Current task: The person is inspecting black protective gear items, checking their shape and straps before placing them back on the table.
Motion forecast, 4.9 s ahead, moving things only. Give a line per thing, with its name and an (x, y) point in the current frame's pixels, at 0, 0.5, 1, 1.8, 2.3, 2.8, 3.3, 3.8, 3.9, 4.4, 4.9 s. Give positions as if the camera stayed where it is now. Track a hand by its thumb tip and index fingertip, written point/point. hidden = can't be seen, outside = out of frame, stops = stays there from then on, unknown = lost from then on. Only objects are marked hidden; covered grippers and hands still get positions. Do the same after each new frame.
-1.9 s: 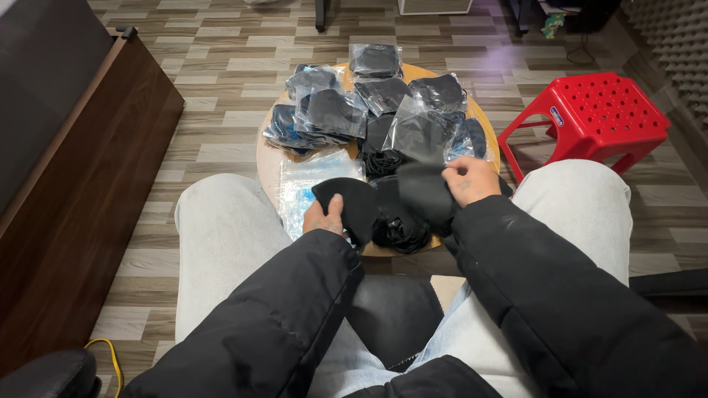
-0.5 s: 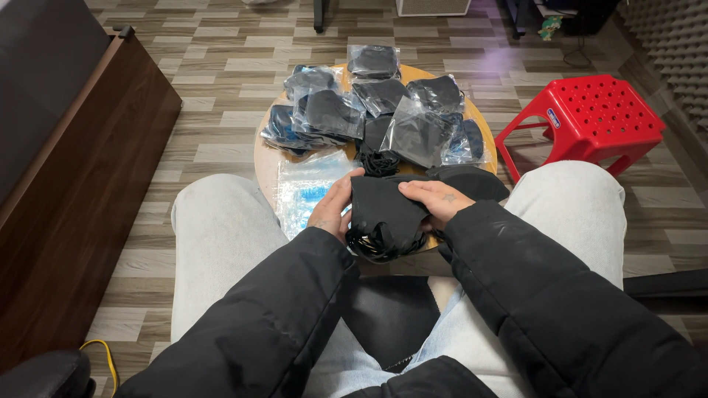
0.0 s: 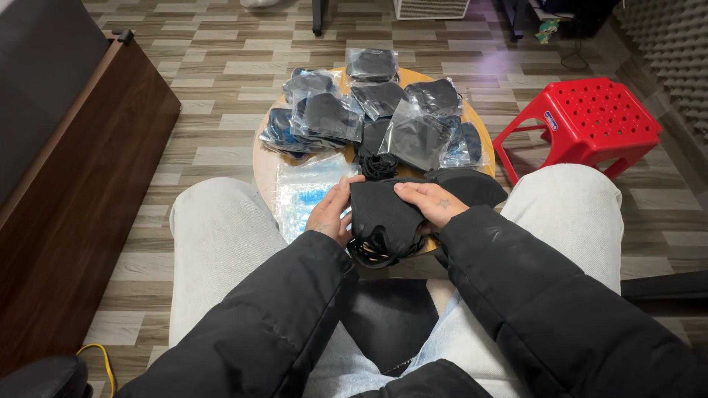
stack of black face masks: (384, 216) (376, 217) (363, 219) (361, 216) (349, 205) (375, 220) (382, 218) (382, 212) (382, 213) (382, 208) (356, 210)
black face mask: hidden hidden (401, 197) (414, 180) (377, 227) (384, 223) hidden hidden hidden hidden hidden
left hand: (346, 179)/(360, 176) (369, 203)/(362, 208) (356, 202)/(342, 208) (353, 201)/(339, 207) (350, 202)/(343, 211) (375, 201)/(369, 204) (362, 194)/(354, 204) (342, 174)/(360, 170) (342, 174)/(360, 169) (342, 170)/(360, 169) (346, 203)/(330, 209)
right hand: (393, 185)/(386, 195) (395, 185)/(392, 199) (415, 216)/(423, 183) (427, 172)/(430, 160) (386, 208)/(380, 207) (393, 202)/(401, 199) (392, 188)/(394, 206) (396, 182)/(389, 192) (394, 182)/(387, 195) (393, 176)/(389, 192) (407, 203)/(409, 208)

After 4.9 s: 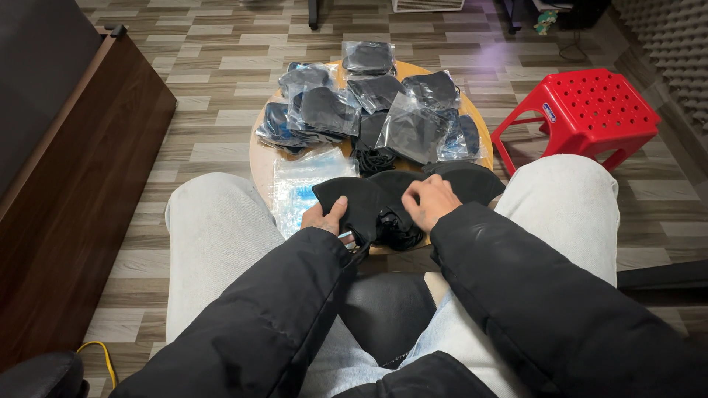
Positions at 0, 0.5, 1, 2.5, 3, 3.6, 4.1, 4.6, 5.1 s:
stack of black face masks: (354, 205) (357, 207) (357, 208) (375, 210) (379, 205) (382, 213) (385, 196) (398, 188) (397, 187)
black face mask: (393, 188) (393, 188) (406, 194) (383, 208) hidden hidden hidden hidden hidden
clear plastic bag: (306, 186) (306, 186) (306, 186) (306, 186) (306, 186) (306, 186) (306, 186) (306, 186) (323, 199)
left hand: (344, 198)/(328, 204) (351, 199)/(334, 203) (354, 196)/(333, 202) (375, 184)/(368, 201) (338, 169)/(352, 163) (370, 195)/(362, 189) (364, 196)/(355, 196) (331, 220)/(316, 220) (329, 219)/(311, 220)
right hand: (406, 197)/(408, 202) (408, 217)/(409, 204) (422, 185)/(419, 178) (388, 183)/(392, 188) (388, 176)/(385, 193) (384, 182)/(389, 196) (379, 188)/(389, 187) (406, 177)/(414, 179) (407, 178)/(415, 178)

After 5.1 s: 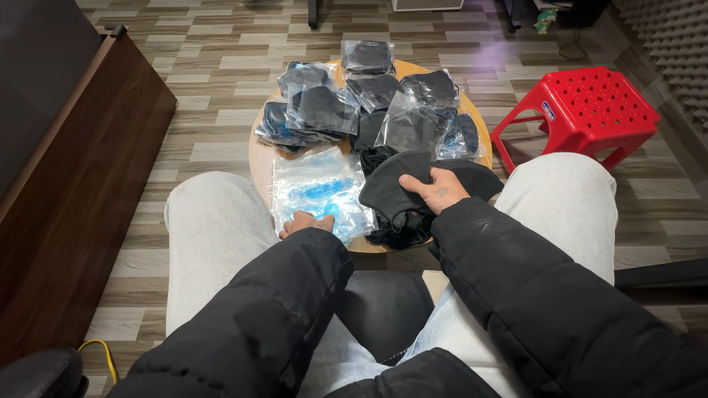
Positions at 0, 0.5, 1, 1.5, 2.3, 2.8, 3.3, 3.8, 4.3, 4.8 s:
stack of black face masks: (395, 186) (396, 186) (396, 185) (394, 183) (398, 202) (431, 141) (416, 171) (396, 187) (395, 181) (388, 182)
clear plastic bag: (319, 197) (322, 199) (321, 193) (330, 156) (349, 197) (368, 198) (370, 205) (378, 207) (388, 187) (380, 184)
left hand: (327, 218)/(310, 219) (307, 206)/(293, 208) (292, 194)/(291, 185) (316, 182)/(311, 173) (344, 176)/(342, 180) (370, 188)/(358, 188) (385, 197)/(376, 193) (396, 190)/(384, 185) (367, 175)/(345, 154) (372, 184)/(360, 175)
right hand: (404, 176)/(413, 177) (404, 174)/(413, 174) (404, 174)/(416, 176) (410, 176)/(426, 177) (399, 198)/(401, 189) (432, 135)/(434, 122) (404, 175)/(401, 160) (410, 193)/(405, 183) (413, 189)/(422, 193) (408, 194)/(412, 193)

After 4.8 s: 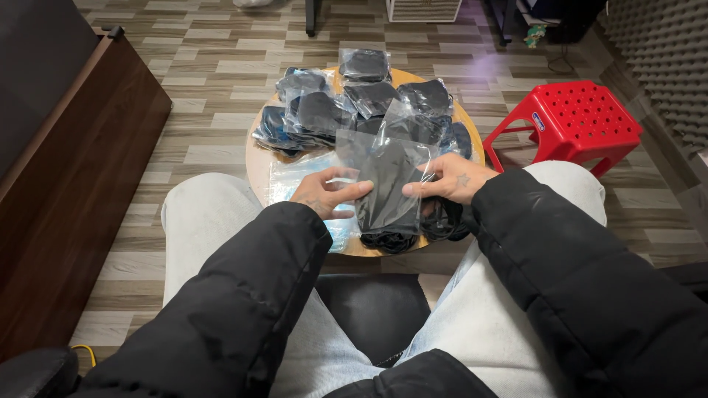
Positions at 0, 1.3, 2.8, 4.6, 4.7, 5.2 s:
stack of black face masks: (387, 185) (389, 159) hidden hidden hidden hidden
clear plastic bag: (384, 182) (385, 152) hidden hidden hidden hidden
left hand: (371, 186)/(359, 177) (377, 149)/(368, 159) (361, 199)/(359, 196) (356, 210)/(351, 210) (356, 210)/(353, 214) (359, 224)/(355, 221)
right hand: (406, 196)/(409, 195) (395, 189)/(400, 193) (688, 147)/(692, 145) unknown

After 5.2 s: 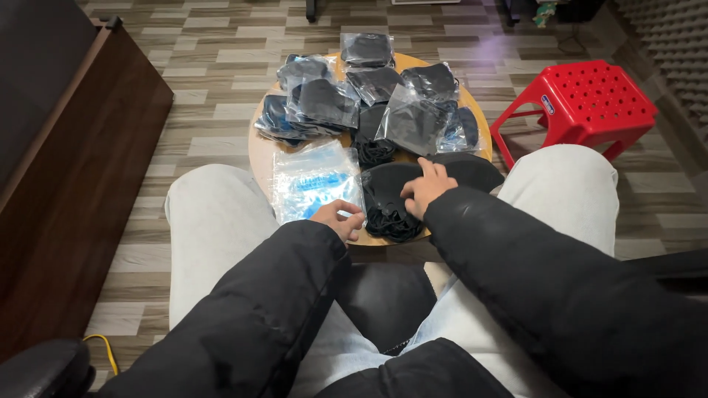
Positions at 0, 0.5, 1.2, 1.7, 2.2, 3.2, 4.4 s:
stack of black face masks: (389, 188) (389, 188) (399, 186) (357, 206) (361, 211) (343, 195) (379, 189)
black face mask: hidden hidden hidden (393, 187) (393, 187) (402, 207) hidden
left hand: (362, 217)/(358, 213) (363, 220)/(359, 216) (378, 175)/(357, 175) (343, 195)/(336, 199) (351, 202)/(343, 204) (325, 186)/(320, 194) (341, 164)/(350, 160)
right hand: (409, 201)/(405, 197) (415, 201)/(417, 189) (425, 175)/(423, 167) (414, 200)/(415, 191) (415, 205)/(416, 167) (414, 191)/(413, 190) (390, 184)/(388, 193)

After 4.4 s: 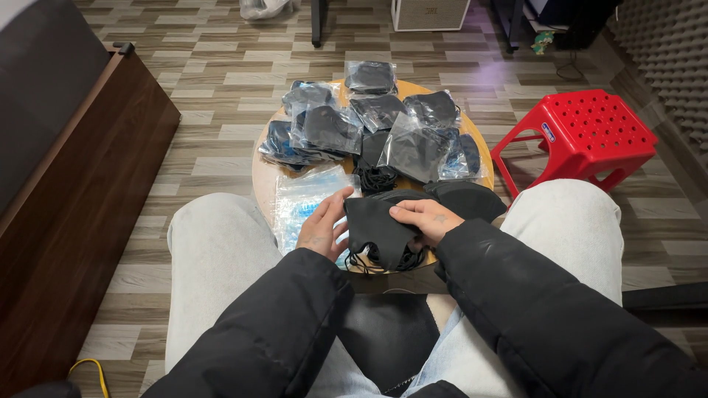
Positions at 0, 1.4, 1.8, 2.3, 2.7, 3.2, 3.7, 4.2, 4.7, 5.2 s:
stack of black face masks: (379, 228) (363, 244) (363, 244) (346, 228) (365, 232) (374, 238) (379, 229) (379, 230) (357, 230) (361, 236)
black face mask: hidden (393, 210) (393, 210) (416, 216) (378, 233) (379, 238) hidden hidden hidden hidden
left hand: (342, 194)/(351, 189) (350, 226)/(342, 231) (354, 227)/(347, 232) (327, 214)/(322, 221) (367, 216)/(363, 224) (368, 197)/(359, 223) (350, 191)/(358, 196) (347, 191)/(360, 194) (343, 217)/(338, 226) (351, 220)/(344, 227)
right hand: (392, 211)/(389, 221) (415, 228)/(418, 198) (416, 216)/(420, 205) (431, 193)/(431, 193) (392, 218)/(396, 213) (391, 220)/(396, 214) (395, 207)/(392, 217) (390, 205)/(388, 216) (408, 219)/(413, 207) (416, 221)/(422, 196)

